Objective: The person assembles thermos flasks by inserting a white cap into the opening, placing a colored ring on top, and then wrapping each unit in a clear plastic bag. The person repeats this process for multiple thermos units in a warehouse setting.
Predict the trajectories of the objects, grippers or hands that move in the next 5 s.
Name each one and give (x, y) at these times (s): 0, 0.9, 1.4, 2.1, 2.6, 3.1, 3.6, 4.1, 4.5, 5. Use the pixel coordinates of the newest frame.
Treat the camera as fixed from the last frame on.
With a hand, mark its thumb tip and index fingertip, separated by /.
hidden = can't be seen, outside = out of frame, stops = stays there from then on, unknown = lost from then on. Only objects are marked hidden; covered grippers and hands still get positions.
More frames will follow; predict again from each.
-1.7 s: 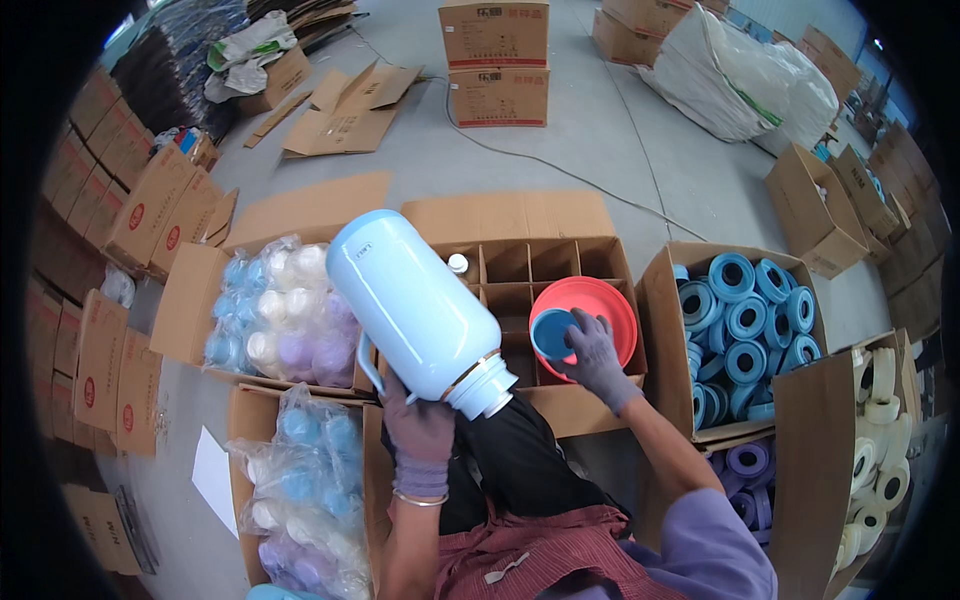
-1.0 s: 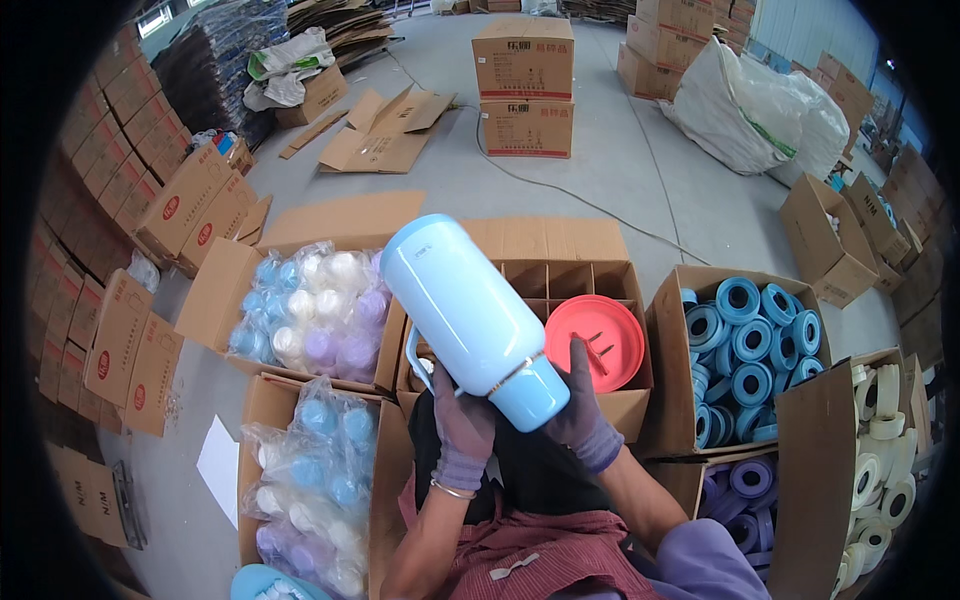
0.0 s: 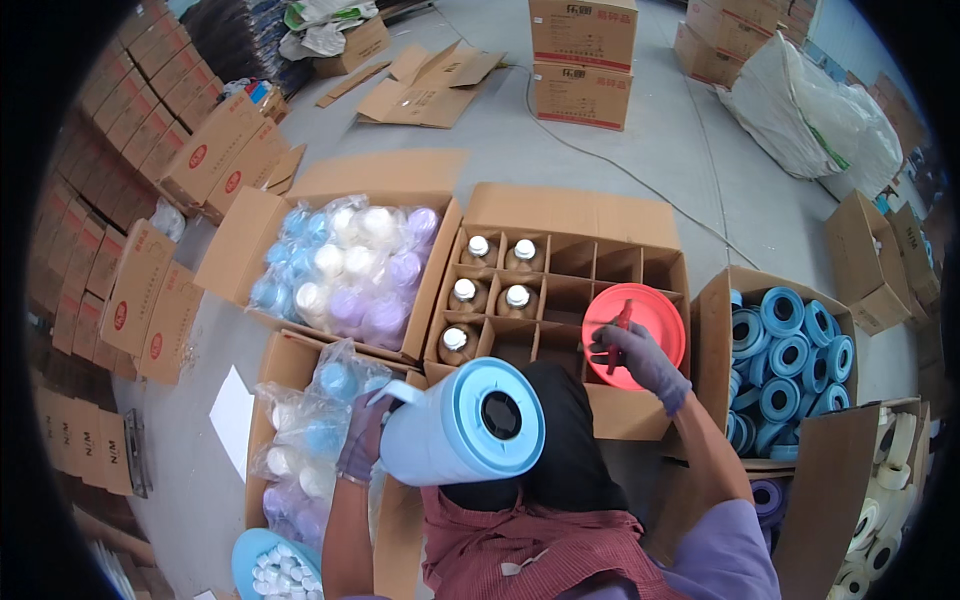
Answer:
light blue thermos flask: (458, 424) (486, 415) (515, 451) stops
blue thermos cup lid: (440, 415) (378, 336) (469, 419) stops
red pronged wrench: (618, 334) (655, 328) (645, 331) stops
cardboard box of bagged thermos shells: (342, 267) (342, 267) (342, 267) (342, 267) (342, 267) (363, 257) (356, 250) (363, 217) (361, 223) (377, 217)
left hand: (397, 401)/(402, 387) (454, 375)/(450, 368) (416, 470)/(402, 449) (400, 567)/(404, 557) (353, 410)/(355, 399) (384, 350)/(376, 334) (388, 319)/(379, 303) (326, 255)/(314, 246) (266, 293)/(260, 298) (362, 307)/(357, 316)
right hand: (612, 343)/(604, 337) (653, 340)/(658, 335) (638, 373)/(632, 367) (606, 483)/(603, 483) (620, 442)/(616, 438) (434, 353)/(428, 307) (416, 328)/(405, 288) (468, 208)/(461, 168) (456, 233)/(435, 198) (437, 217)/(421, 205)

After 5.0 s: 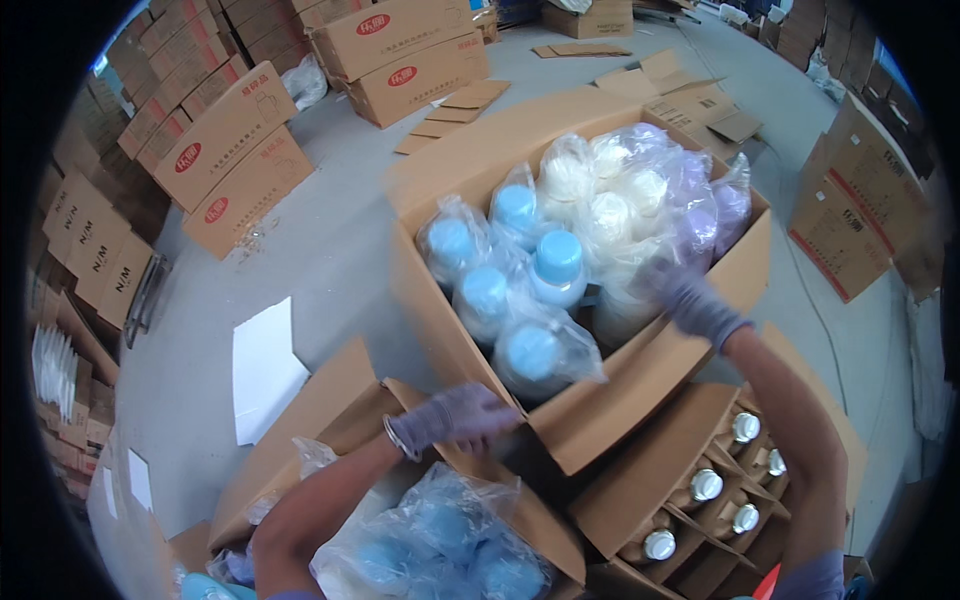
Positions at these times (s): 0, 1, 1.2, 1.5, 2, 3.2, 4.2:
cardboard box of bagged thermos shells: (578, 262) (595, 313) stops
clear plastic bag: (543, 354) (594, 417) (611, 385) (632, 485) outside (198, 568) (198, 568)
left hand: (505, 411)/(487, 412) (532, 426)/(552, 419) (502, 222)/(600, 212) (581, 577)/(556, 530) outside (236, 598)/(215, 581) outside
right hand: (662, 320)/(648, 287) (632, 543)/(668, 458) (607, 554)/(658, 489) (698, 568)/(709, 559) outside outside outside

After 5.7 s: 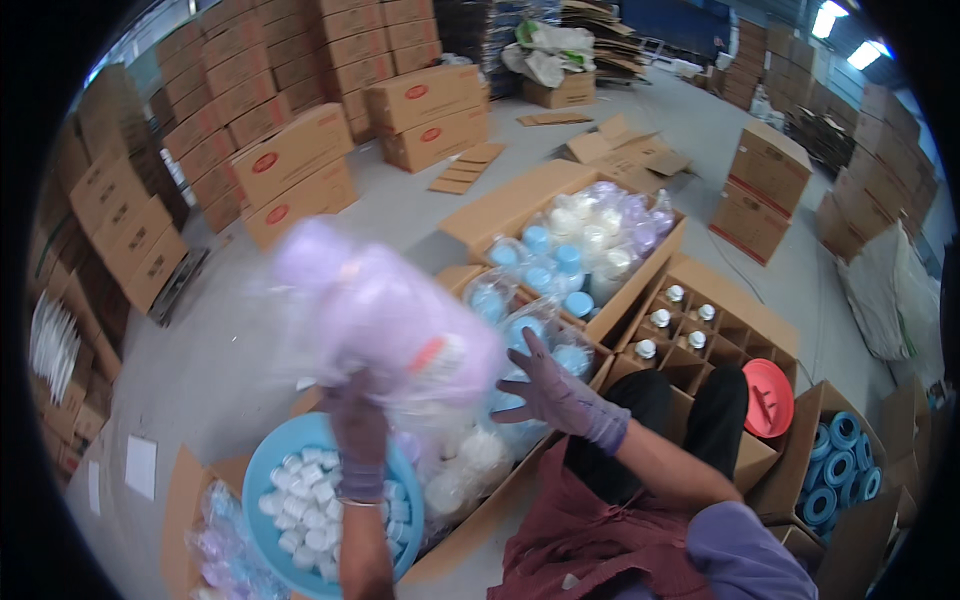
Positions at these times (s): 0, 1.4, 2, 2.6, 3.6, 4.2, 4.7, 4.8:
bagged purple thermos: (387, 322) (597, 286) (607, 273) stops
light blue thermos shell: (576, 312) hidden (638, 241) (751, 353) (685, 432) (660, 414) hidden hidden
blue thermos cup lid: (578, 304) hidden (604, 250) hidden (762, 398) stops
silver glass thermos liner: (643, 352) (643, 352) (643, 352) hidden (645, 352) (698, 306) (745, 297) (745, 299)
left hand: (368, 392)/(364, 366) (600, 303)/(594, 309) (600, 268)/(619, 239) (654, 367)/(651, 333) (674, 384)/(682, 380) (627, 302)/(648, 319) (691, 261)/(692, 261) (689, 261)/(690, 256)
right hand: (528, 361)/(525, 335) (603, 285)/(591, 262) (653, 274)/(647, 277) (757, 327)/(741, 320) (649, 375)/(648, 355) (678, 322)/(689, 287) (711, 375)/(719, 344) (724, 385)/(731, 352)

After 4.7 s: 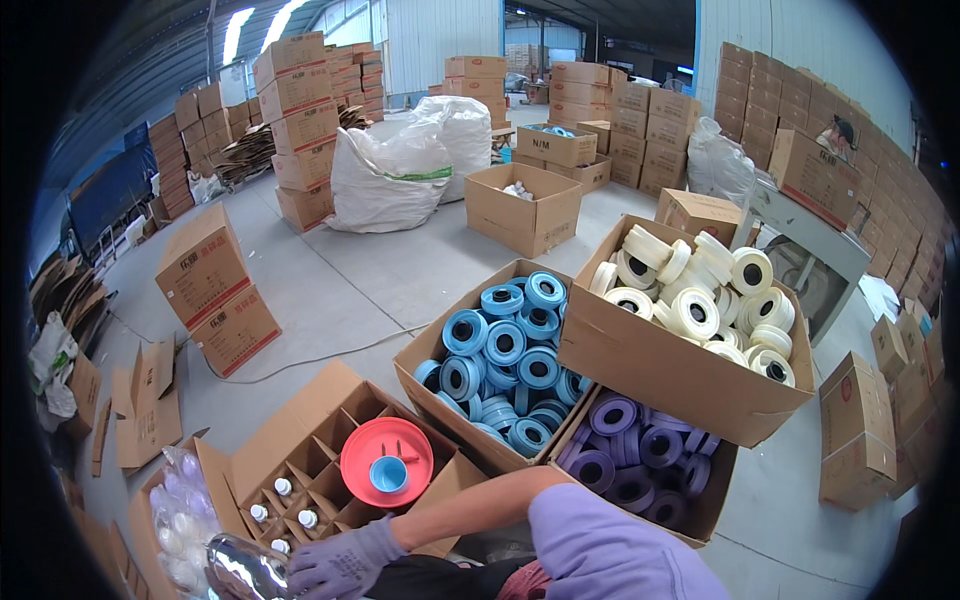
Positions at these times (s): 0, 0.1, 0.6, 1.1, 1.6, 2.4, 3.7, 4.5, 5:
silver glass thermos liner: (249, 570) (251, 578) outside outside outside hidden outside outside hidden
blue plastic base ring: hidden hidden hidden hidden hidden (540, 429) (286, 565) outside outside
left hand: (216, 563)/(219, 540) (216, 570)/(214, 544) outside/(312, 579) outside outside outside (321, 594)/(262, 581) outside outside
right hand: outside (350, 593)/(312, 580) outside outside outside (511, 437)/(524, 425) (278, 539)/(279, 560) (332, 552)/(337, 558) outside

